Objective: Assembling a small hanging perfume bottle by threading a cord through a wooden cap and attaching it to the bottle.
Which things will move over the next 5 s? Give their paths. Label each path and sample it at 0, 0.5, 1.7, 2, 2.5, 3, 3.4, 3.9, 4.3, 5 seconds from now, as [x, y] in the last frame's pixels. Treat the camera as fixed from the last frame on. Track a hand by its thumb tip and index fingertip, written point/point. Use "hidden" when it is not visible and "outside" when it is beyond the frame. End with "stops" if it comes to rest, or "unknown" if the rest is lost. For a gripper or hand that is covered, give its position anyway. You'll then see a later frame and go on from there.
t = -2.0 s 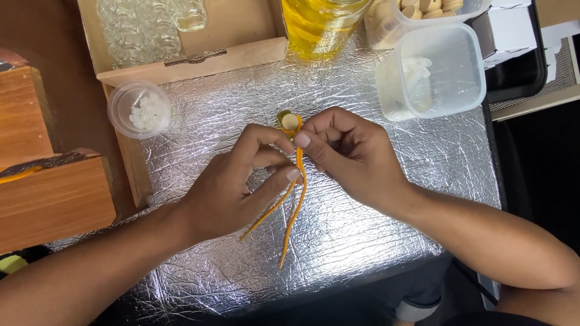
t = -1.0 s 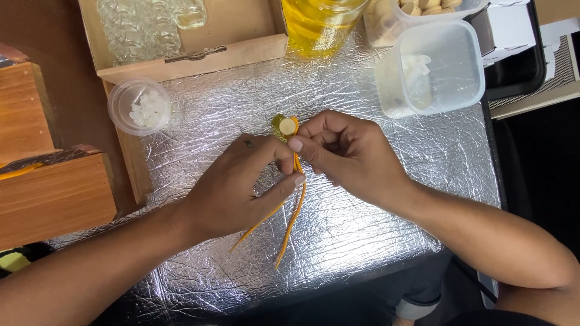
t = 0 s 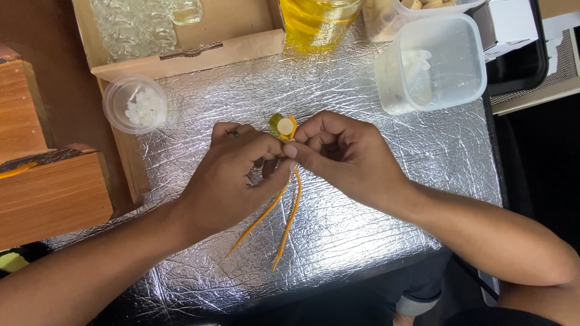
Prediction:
small yellow perfume bottle with wooden cap and orange cord: [283, 127] [292, 125] [308, 158] [309, 159] [304, 165] [303, 169] [305, 161] [307, 160] [309, 165] [304, 178]
left hand: [291, 166]/[280, 168] [288, 177]/[273, 180] [273, 156]/[275, 159] [279, 160]/[277, 154] [278, 162]/[272, 168] [274, 167]/[269, 170] [275, 163]/[268, 167] [280, 161]/[277, 158] [280, 166]/[273, 173] [269, 177]/[258, 186]
right hand: [291, 155]/[292, 150] [293, 151]/[298, 150] [283, 177]/[282, 154] [286, 173]/[284, 161] [283, 171]/[283, 166] [281, 173]/[285, 170] [284, 166]/[280, 161] [283, 165]/[287, 162] [285, 169]/[288, 166] [280, 180]/[292, 180]

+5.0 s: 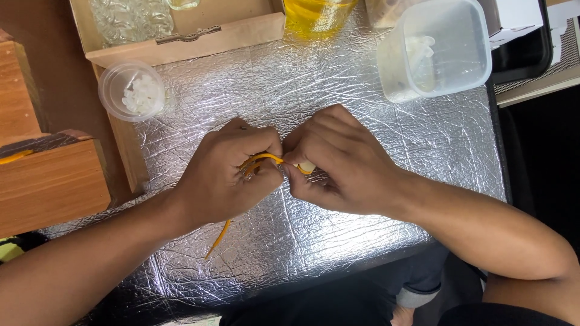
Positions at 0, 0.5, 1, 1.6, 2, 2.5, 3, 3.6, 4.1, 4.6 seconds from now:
small yellow perfume bottle with wooden cap and orange cord: [307, 166] [308, 165] [310, 158] [316, 126] [313, 128] [319, 126] [316, 142] [312, 144] [315, 145] [310, 149]
left hand: [271, 165]/[260, 174] [268, 166]/[259, 176] [280, 157]/[271, 169] [268, 137]/[267, 152] [259, 146]/[258, 157] [256, 147]/[259, 157] [287, 158]/[281, 160] [279, 167]/[274, 167] [280, 166]/[275, 168] [281, 149]/[273, 156]
right hand: [283, 167]/[296, 168] [284, 168]/[298, 166] [284, 166]/[289, 155] [297, 133]/[299, 119] [298, 132]/[293, 123] [299, 136]/[297, 128] [295, 150]/[299, 144] [295, 155]/[297, 149] [297, 151]/[304, 151] [294, 159]/[291, 135]

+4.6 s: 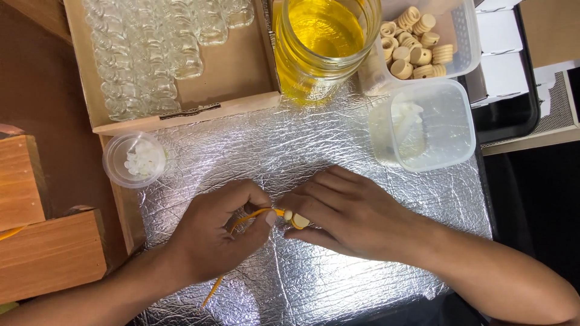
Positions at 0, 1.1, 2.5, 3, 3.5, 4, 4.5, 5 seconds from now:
small yellow perfume bottle with wooden cap and orange cord: [300, 219] [296, 161] [282, 158] [279, 153] [279, 154] [281, 147] stops
left hand: [272, 217]/[265, 222] [257, 202]/[255, 171] [262, 209]/[276, 172] [262, 209]/[270, 174] [266, 216]/[278, 196] [271, 216]/[282, 191] stops
right hand: [284, 231]/[281, 209] [299, 182]/[310, 148] [299, 176]/[297, 164] [297, 179]/[295, 164] [297, 181]/[294, 164] [295, 185]/[292, 165] stops

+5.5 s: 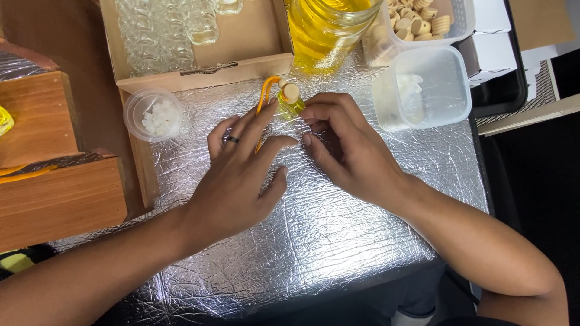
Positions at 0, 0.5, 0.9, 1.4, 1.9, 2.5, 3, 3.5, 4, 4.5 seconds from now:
left hand: [283, 171]/[294, 148] [284, 171]/[293, 147] [284, 171]/[293, 147] [284, 171]/[293, 147] [283, 170]/[293, 149] [281, 168]/[294, 149] [285, 172]/[294, 150] [285, 171]/[287, 147] [278, 162]/[284, 150] [274, 156]/[279, 150]
right hand: [304, 141]/[303, 114] [304, 142]/[302, 111] [303, 142]/[302, 109] [301, 146]/[301, 111] [299, 148]/[298, 112] [299, 149]/[298, 113] [299, 149]/[298, 114] [297, 149]/[297, 115] [297, 153]/[293, 120] [299, 153]/[295, 116]

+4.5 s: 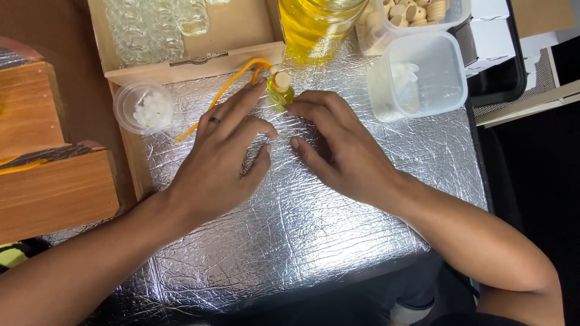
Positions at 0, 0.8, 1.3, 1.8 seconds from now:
small yellow perfume bottle with wooden cap and orange cord: [281, 87] [272, 85] [270, 81] [275, 83]
left hand: [268, 149]/[273, 142] [261, 141]/[268, 124] [260, 142]/[268, 125] [259, 141]/[267, 118]
right hand: [292, 145]/[288, 107] [293, 134]/[285, 101] [291, 131]/[283, 104] [298, 134]/[289, 109]

